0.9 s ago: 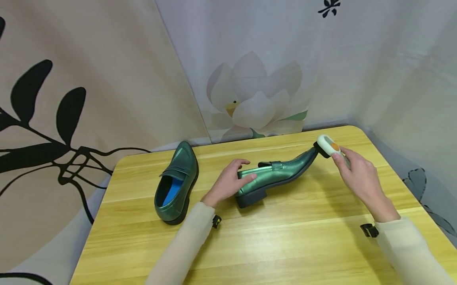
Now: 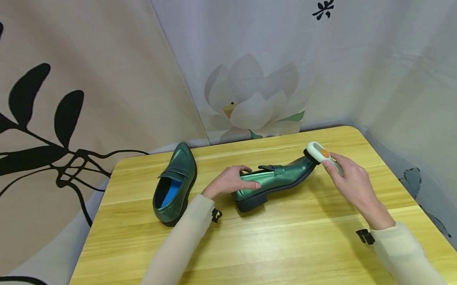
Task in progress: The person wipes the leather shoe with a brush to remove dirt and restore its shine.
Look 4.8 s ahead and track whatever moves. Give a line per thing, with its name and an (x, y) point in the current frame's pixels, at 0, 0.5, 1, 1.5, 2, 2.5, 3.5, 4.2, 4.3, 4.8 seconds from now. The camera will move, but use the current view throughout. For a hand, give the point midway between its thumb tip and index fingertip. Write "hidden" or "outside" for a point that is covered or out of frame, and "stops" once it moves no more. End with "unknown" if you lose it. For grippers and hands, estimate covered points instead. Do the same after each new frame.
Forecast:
green leather loafer: (276, 178) (273, 170) (271, 169) (270, 170) (266, 165) (266, 173) (266, 168) stops
white shoe brush with orange button: (323, 154) (320, 155) (313, 158) (301, 163) (280, 174) (265, 157) (284, 173) (275, 158) (278, 163) (286, 180)
left hand: (252, 178) (249, 172) stops
right hand: (323, 158) (320, 159) (312, 161) (301, 165) (282, 179) (266, 163) (284, 179) (274, 163) (278, 168) (286, 189)

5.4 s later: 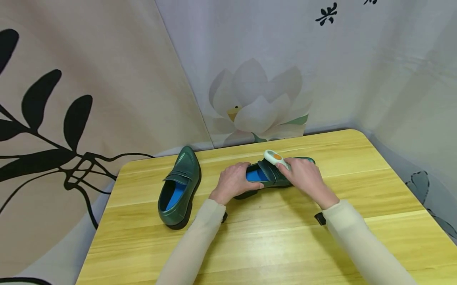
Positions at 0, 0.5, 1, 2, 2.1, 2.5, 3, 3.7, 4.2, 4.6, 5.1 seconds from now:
white shoe brush with orange button: (276, 158) (287, 176) (295, 177) (297, 169) (293, 170) (316, 162) (306, 166) (307, 167) (303, 169) (311, 163) (309, 162)
right hand: (276, 165) (286, 184) (294, 186) (299, 178) (296, 180) (314, 170) (307, 174) (307, 175) (304, 175) (311, 169) (310, 168)

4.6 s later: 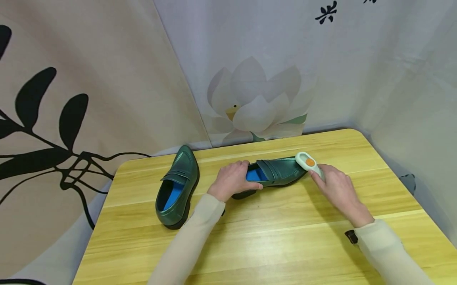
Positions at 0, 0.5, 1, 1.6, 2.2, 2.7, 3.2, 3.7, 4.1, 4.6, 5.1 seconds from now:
white shoe brush with orange button: (309, 163) (308, 162) (296, 161) (303, 160) (302, 162) (291, 161) (316, 164) (290, 159) (323, 162) (327, 157) (326, 157)
right hand: (310, 169) (309, 168) (296, 167) (302, 168) (301, 170) (293, 167) (315, 171) (292, 165) (322, 170) (327, 165) (326, 162)

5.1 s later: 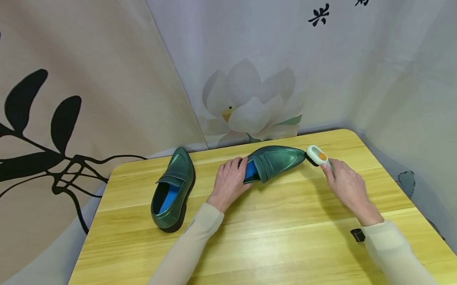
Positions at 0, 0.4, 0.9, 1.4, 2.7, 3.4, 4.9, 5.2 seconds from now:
green leather loafer: (268, 164) (266, 166) (264, 169) (267, 167) (267, 169) (269, 172) stops
white shoe brush with orange button: (321, 157) (318, 153) (277, 152) (321, 156) (316, 153) (323, 160) (309, 157) (282, 162)
left hand: (245, 170) (247, 172) (242, 171) (242, 172) (236, 172) (239, 176) stops
right hand: (321, 163) (319, 158) (282, 154) (322, 161) (318, 157) (326, 163) (311, 162) (287, 165)

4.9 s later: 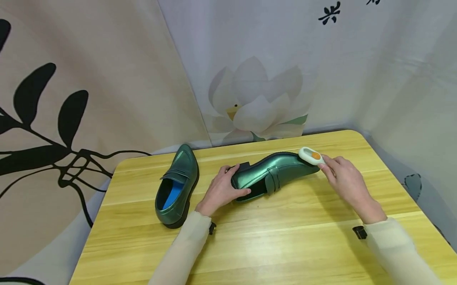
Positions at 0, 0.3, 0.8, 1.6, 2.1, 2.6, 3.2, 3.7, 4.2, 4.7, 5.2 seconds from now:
white shoe brush with orange button: (314, 157) (287, 161) (282, 161) (287, 163) (310, 154) (306, 156) (301, 155) (282, 156) (276, 157) (269, 160) (259, 162)
right hand: (316, 161) (292, 164) (286, 164) (291, 166) (312, 157) (308, 159) (305, 158) (284, 158) (278, 159) (272, 161) (263, 164)

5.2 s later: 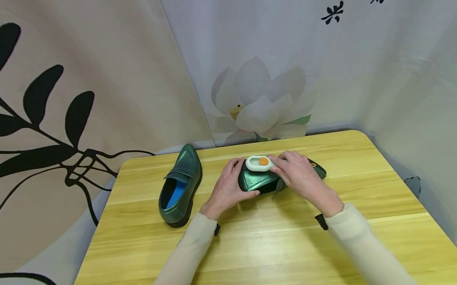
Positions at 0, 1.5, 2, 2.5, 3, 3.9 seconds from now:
white shoe brush with orange button: (262, 162) (275, 167) (287, 163) (276, 168) (304, 156) (298, 158)
right hand: (266, 164) (277, 171) (288, 168) (279, 172) (304, 163) (300, 165)

